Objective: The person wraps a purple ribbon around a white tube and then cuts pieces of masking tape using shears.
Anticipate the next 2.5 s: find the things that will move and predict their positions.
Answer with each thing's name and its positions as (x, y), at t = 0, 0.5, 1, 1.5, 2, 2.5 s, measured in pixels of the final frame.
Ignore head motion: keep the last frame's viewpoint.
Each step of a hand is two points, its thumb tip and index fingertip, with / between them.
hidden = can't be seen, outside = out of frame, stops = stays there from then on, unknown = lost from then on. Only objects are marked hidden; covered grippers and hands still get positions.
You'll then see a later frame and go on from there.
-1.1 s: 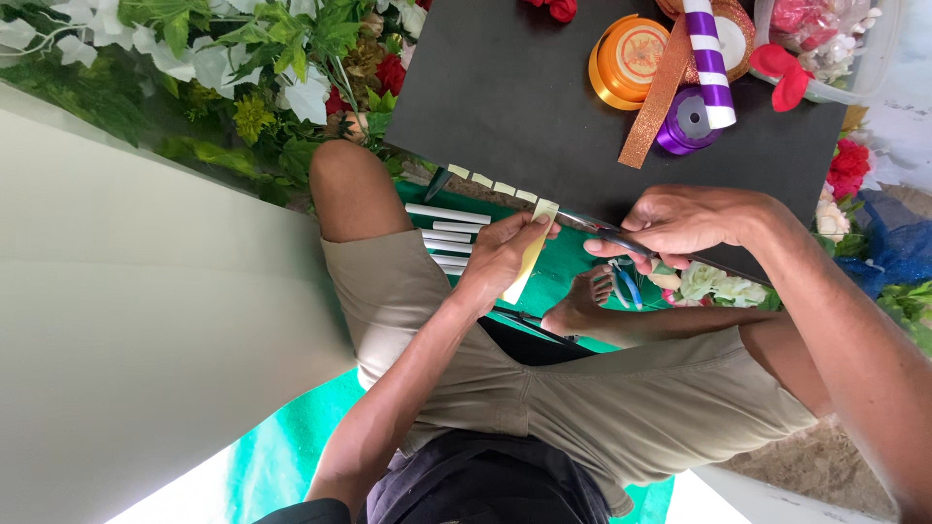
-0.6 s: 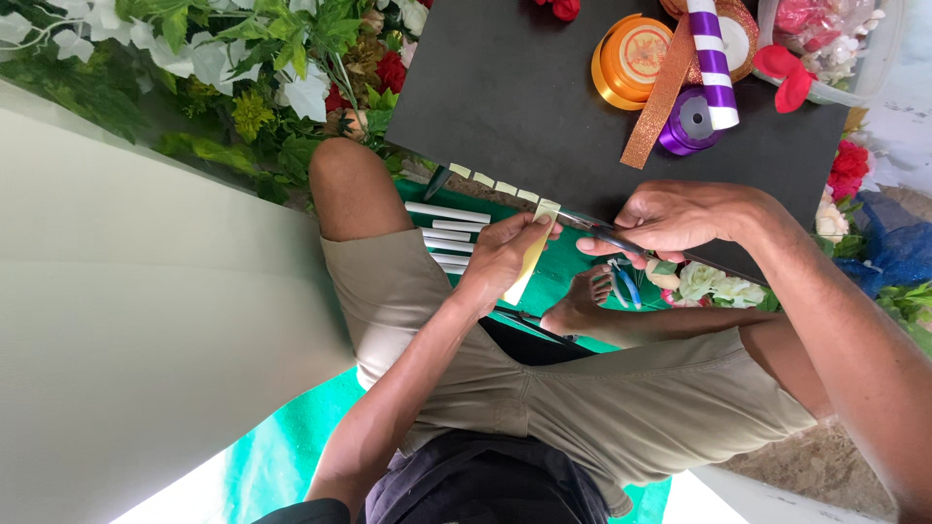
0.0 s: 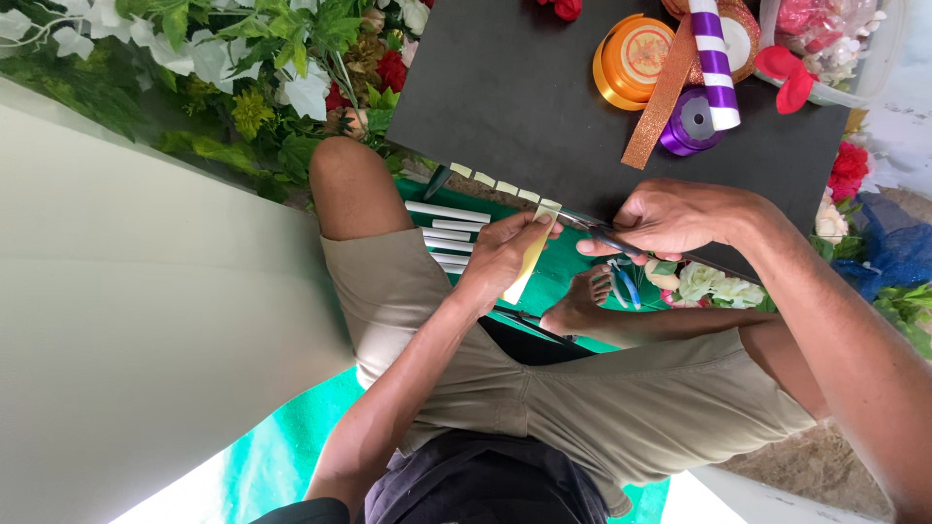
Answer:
roll of masking tape: (527, 259) (525, 262) (506, 277) (481, 74) (449, 51) (452, 48)
black-handled shears: (599, 231) (601, 233) (612, 241) (694, 211) stops
left hand: (548, 218)/(558, 225) (546, 222)/(556, 229) (532, 243)/(543, 246) (492, 79)/(483, 57) (495, 41)/(487, 3) (531, 30)/outside
right hand: (584, 257)/(644, 268) (585, 259)/(642, 262) (599, 269)/(675, 258) (692, 237)/(718, 218) (689, 242)/(715, 222) (688, 117)/(736, 99)

